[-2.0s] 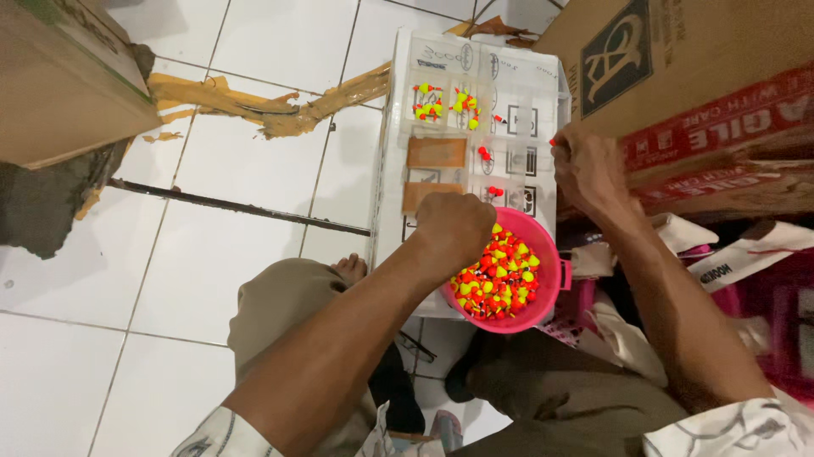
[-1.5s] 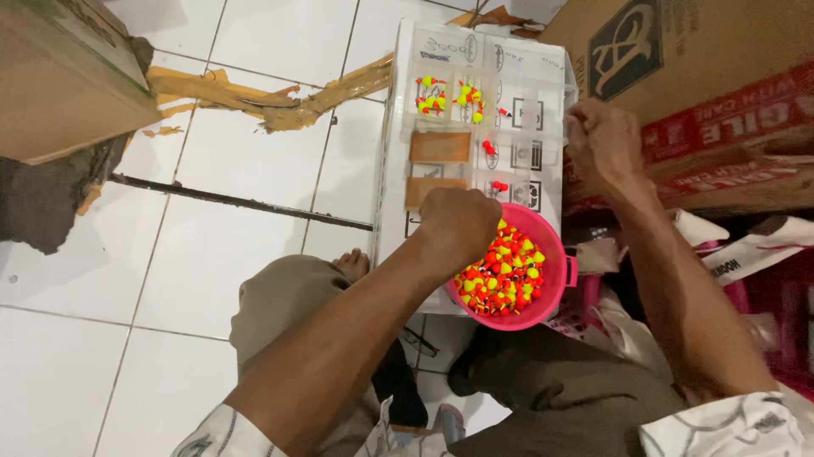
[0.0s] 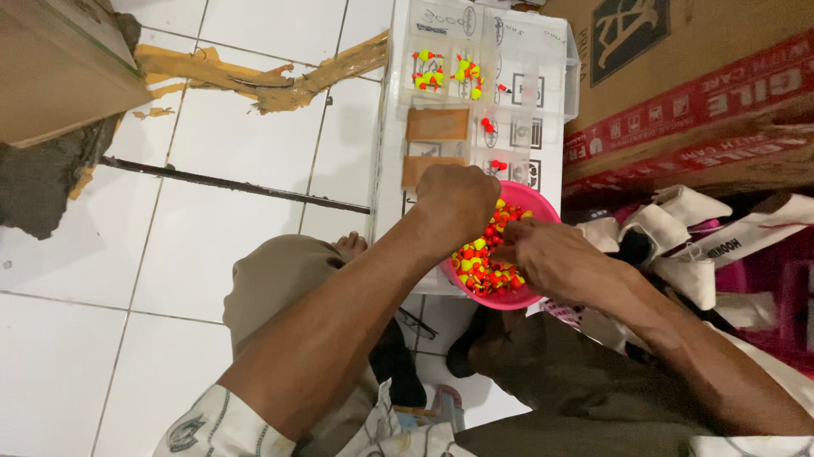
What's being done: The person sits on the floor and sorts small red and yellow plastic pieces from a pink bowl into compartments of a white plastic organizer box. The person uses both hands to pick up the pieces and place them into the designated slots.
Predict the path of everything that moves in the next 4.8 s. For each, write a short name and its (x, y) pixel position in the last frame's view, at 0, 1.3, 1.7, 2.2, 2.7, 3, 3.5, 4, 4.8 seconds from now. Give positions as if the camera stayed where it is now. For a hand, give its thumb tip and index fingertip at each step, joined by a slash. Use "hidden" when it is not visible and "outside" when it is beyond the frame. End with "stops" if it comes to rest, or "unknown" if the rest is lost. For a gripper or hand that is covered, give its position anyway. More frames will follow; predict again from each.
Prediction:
right hand: (529, 267)/(509, 265) (484, 252)/(498, 250) (540, 213)/(533, 204) (559, 92)/(561, 93) (570, 133)/(562, 143) (555, 222)/(542, 213) (511, 289)/(501, 281) (554, 132)/(550, 100) (544, 110)/(546, 105)

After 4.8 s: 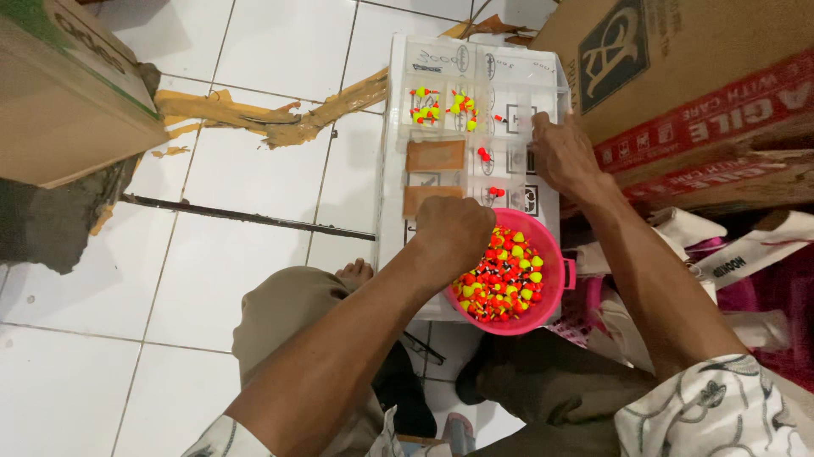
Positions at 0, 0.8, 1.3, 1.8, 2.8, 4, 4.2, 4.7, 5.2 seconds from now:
small red plastic piece: hidden hidden hidden hidden hidden (555, 125) (548, 118) (533, 112) (533, 112)
left hand: (470, 232)/(473, 237) (469, 236)/(471, 238) (469, 233)/(470, 238) (471, 232)/(473, 238) (502, 231)/(500, 228) (485, 218)/(486, 211) (484, 217)/(482, 213) (479, 224)/(476, 220) (480, 226)/(478, 223)
right hand: (537, 139)/(539, 134) (529, 190)/(532, 190) (520, 275)/(514, 273) (515, 271)/(512, 266) (513, 236)/(511, 231) (569, 126)/(563, 127) (556, 115)/(558, 126) (544, 218)/(544, 223) (516, 273)/(516, 274)

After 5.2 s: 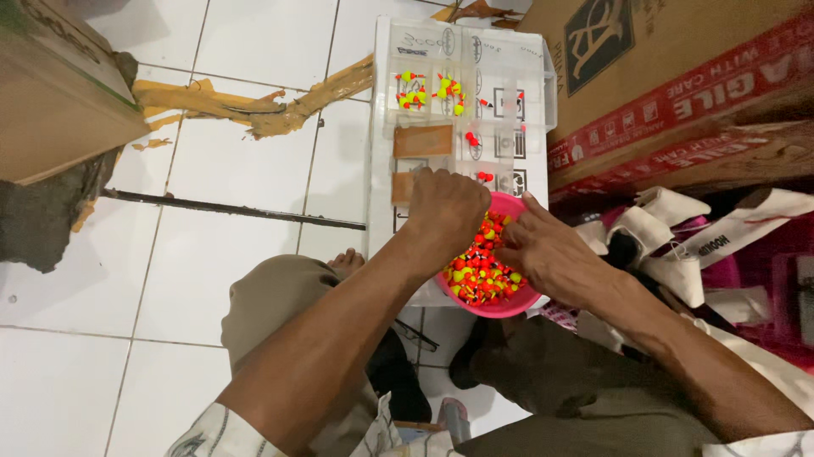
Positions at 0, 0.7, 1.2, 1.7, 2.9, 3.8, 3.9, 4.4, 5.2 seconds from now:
left hand: (467, 212)/(466, 209) (466, 210)/(464, 204) (493, 226)/(496, 227) (491, 208)/(492, 206) (461, 218)/(460, 216) stops
right hand: (505, 257)/(505, 259) (510, 260)/(512, 260) (508, 238)/(506, 232) (505, 218)/(501, 218) (533, 251)/(526, 240) (511, 260)/(513, 257) (510, 259)/(511, 257) (525, 211)/(520, 205) (543, 111)/(537, 118)

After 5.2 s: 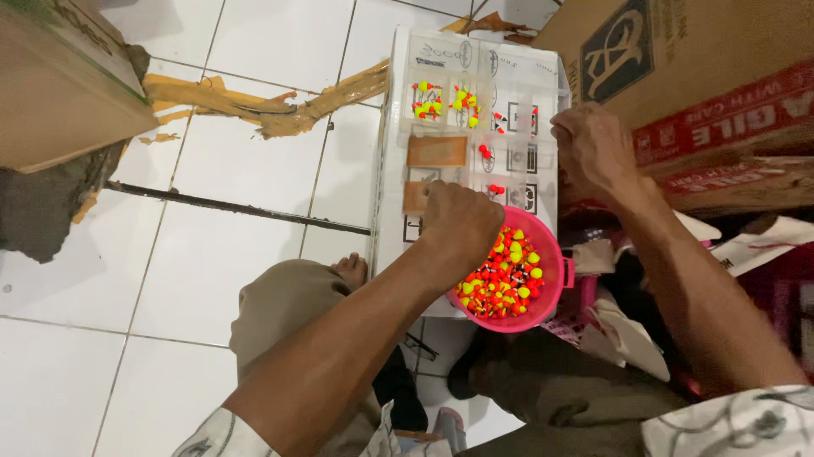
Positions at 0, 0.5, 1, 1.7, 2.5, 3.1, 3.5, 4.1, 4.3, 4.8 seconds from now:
small red plastic piece: hidden hidden hidden (547, 157) (527, 121) hidden hidden hidden hidden hidden
right hand: (559, 129)/(553, 135) (508, 270)/(499, 268) (494, 263)/(498, 265) (553, 165)/(548, 160) (530, 128)/(526, 122) (486, 267)/(491, 269) (479, 265)/(490, 266) (482, 279)/(490, 273) (521, 240)/(526, 236) (518, 227)/(524, 219)

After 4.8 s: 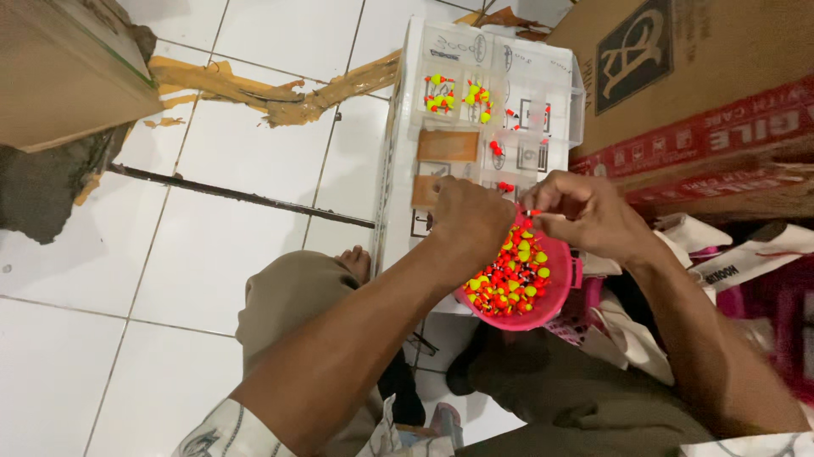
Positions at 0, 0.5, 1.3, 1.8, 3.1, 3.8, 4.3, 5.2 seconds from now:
small red plastic piece: (530, 213) (564, 150) hidden hidden hidden hidden hidden hidden
right hand: (529, 225)/(536, 217) (574, 156)/(571, 166) (594, 135)/(588, 148) (549, 262)/(548, 259) (524, 265)/(529, 264) (538, 250)/(535, 245) (536, 122)/(533, 122) (544, 267)/(538, 268)

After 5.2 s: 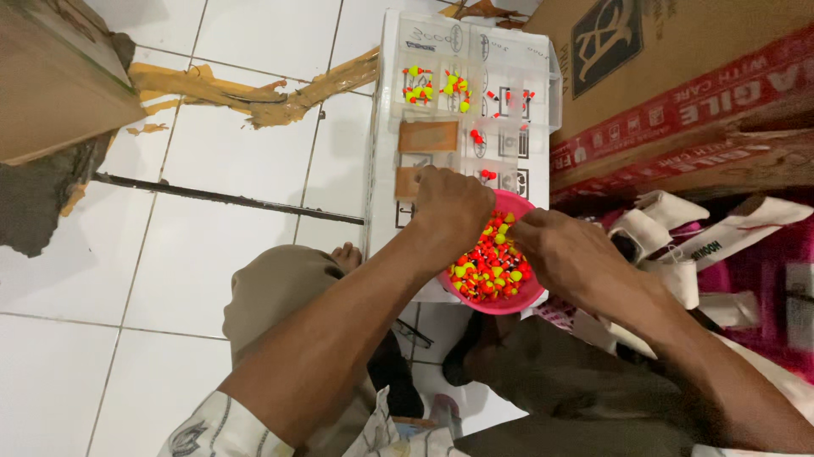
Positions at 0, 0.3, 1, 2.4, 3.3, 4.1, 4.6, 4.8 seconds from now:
small red plastic piece: hidden hidden hidden (523, 186) (473, 148) stops
left hand: (461, 214)/(465, 213) (463, 208)/(463, 209) (467, 205)/(466, 210) (464, 212)/(464, 214) (430, 182)/(437, 179) (438, 180)/(443, 181) (443, 179)/(448, 182) (444, 180)/(449, 184)
right hand: (527, 249)/(521, 251) (527, 248)/(527, 251) (497, 255)/(499, 254) (521, 197)/(516, 187) (515, 142)/(516, 125) (490, 241)/(491, 232) (485, 245)/(492, 240) (483, 249)/(485, 236)

